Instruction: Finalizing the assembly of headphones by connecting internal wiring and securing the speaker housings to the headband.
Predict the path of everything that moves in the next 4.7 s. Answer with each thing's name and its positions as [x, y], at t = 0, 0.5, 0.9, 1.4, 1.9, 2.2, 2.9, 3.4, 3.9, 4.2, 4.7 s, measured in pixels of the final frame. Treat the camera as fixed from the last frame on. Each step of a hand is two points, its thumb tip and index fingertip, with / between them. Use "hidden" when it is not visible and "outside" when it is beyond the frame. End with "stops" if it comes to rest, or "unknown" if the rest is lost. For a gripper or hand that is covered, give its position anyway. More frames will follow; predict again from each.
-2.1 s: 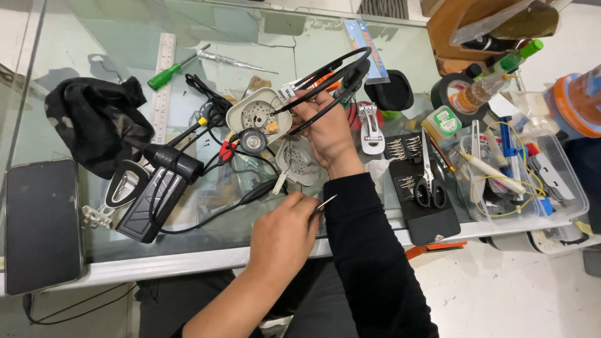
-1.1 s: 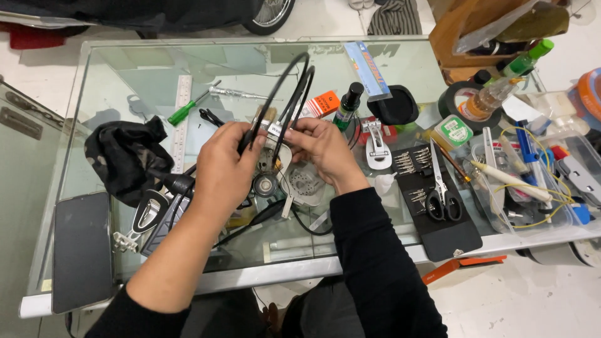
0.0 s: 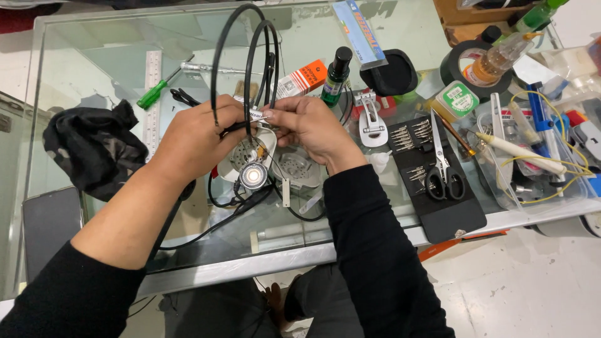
black precision screwdriver: [235, 128] [238, 134] [243, 138] [245, 132] [236, 125] [235, 127] [249, 132] [246, 130] [244, 128] [239, 125] [243, 114]

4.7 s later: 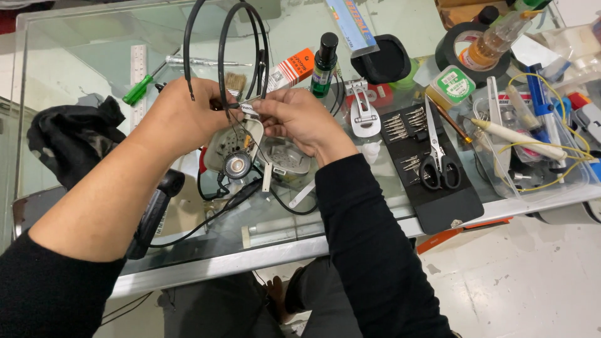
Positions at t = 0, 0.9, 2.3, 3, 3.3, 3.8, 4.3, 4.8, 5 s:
grey headphone earcup with black headband: [249, 111] [243, 107] [244, 114] [233, 104] [233, 103] [235, 101] [241, 100] [242, 93] [245, 98]
black precision screwdriver: [228, 106] [217, 155] [224, 159] [212, 161] [207, 162] [215, 161] [219, 148] [224, 137] [215, 137]
left hand: [239, 115]/[231, 116] [220, 156]/[216, 149] [219, 164]/[220, 161] [212, 157]/[216, 151] [210, 158]/[217, 153] [227, 150]/[210, 142] [222, 147]/[221, 139] [216, 136]/[218, 137] [219, 136]/[225, 137]
right hand: [254, 104]/[257, 109] [252, 103]/[254, 105] [243, 109]/[249, 108] [228, 123]/[233, 93] [227, 119]/[234, 92] [237, 119]/[244, 96] [236, 110]/[245, 93] [252, 94]/[251, 95] [252, 89]/[255, 96]

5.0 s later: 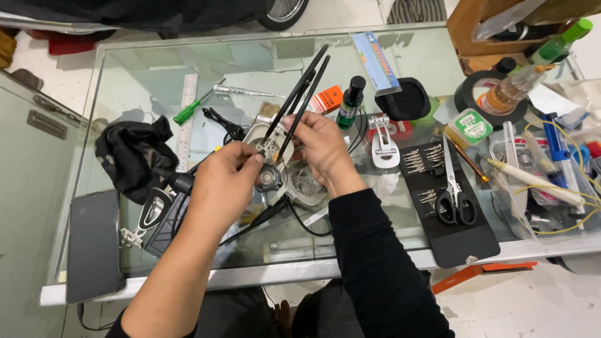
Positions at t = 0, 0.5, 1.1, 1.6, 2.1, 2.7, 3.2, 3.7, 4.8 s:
black precision screwdriver: [252, 158] [250, 153] [248, 147] [244, 141] [251, 142] [260, 144] [251, 139] hidden hidden
left hand: [255, 157]/[260, 158] [252, 164]/[261, 153] [251, 154]/[257, 154] [244, 143]/[243, 157] [253, 162]/[266, 151] [257, 151]/[255, 150] [250, 138]/[245, 150] [255, 154]/[267, 148] [245, 156]/[254, 151]

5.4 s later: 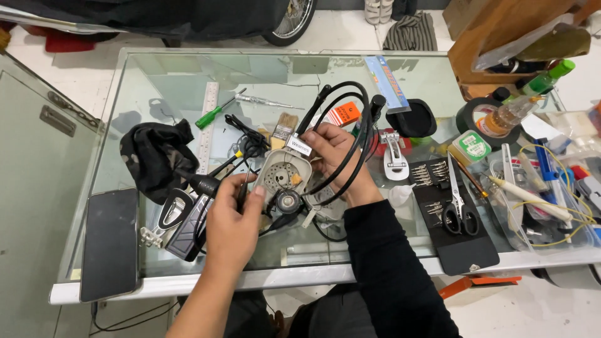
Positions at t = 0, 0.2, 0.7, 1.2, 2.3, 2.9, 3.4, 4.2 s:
grey headphone earcup with black headband: [299, 146] [301, 152] [285, 143] stops
black precision screwdriver: [243, 191] [252, 199] [250, 193] [248, 193] [246, 194] stops
left hand: [259, 191]/[254, 180] [268, 198]/[268, 191] [257, 195]/[272, 209] [257, 192]/[256, 211] [250, 194]/[263, 203] [254, 195]/[262, 215] [251, 195]/[263, 208] [252, 195]/[264, 209]
right hand: [307, 133]/[308, 137] [307, 136]/[307, 137] [328, 130]/[317, 130] [274, 247]/[276, 224] [273, 202]/[281, 174] [278, 196]/[267, 192] [273, 187]/[278, 183] [275, 188]/[277, 169]

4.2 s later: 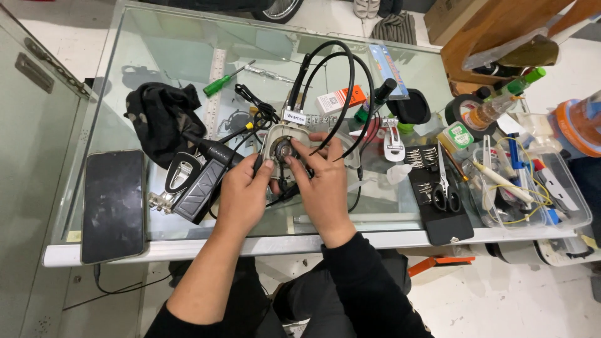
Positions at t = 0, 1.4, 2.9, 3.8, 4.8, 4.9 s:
grey headphone earcup with black headband: [294, 119] [290, 123] [303, 130] stops
black precision screwdriver: [258, 163] [260, 162] [284, 220] [299, 209] stops
detached silver headphone earcup: hidden [392, 187] [376, 200] [378, 206] [376, 194] [369, 196]
silver headband hinge with black pad: [177, 180] [177, 180] [177, 180] [172, 184] [284, 212] [283, 219]
left hand: [268, 162]/[279, 177] [269, 162]/[277, 161] [285, 235]/[290, 212] [153, 201]/[156, 187] [270, 233]/[268, 202] [273, 237]/[270, 206]
right hand: [292, 156]/[294, 138] [389, 183]/[389, 178] [395, 181]/[393, 181] [396, 190]/[396, 187] [399, 180]/[391, 175] [391, 179]/[386, 168]

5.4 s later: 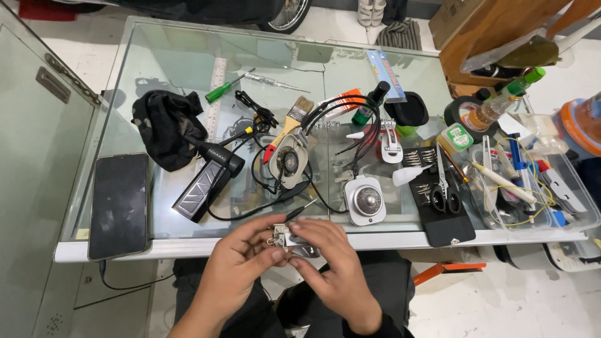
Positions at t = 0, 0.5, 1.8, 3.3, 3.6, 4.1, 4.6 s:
silver headband hinge with black pad: [295, 241] [305, 246] [327, 224] [316, 231] [314, 238] [309, 222] [310, 225]
left hand: [281, 251]/[284, 217] [299, 263]/[300, 225] [287, 238]/[296, 225] [305, 243]/[304, 216] [304, 244]/[306, 218] [284, 225]/[282, 212] [287, 229]/[292, 202]
right hand: [291, 258]/[291, 230] [314, 246]/[300, 229] [334, 212]/[312, 206] [319, 222]/[305, 205] [312, 229]/[306, 194] [322, 228]/[320, 203] [328, 224]/[322, 215]

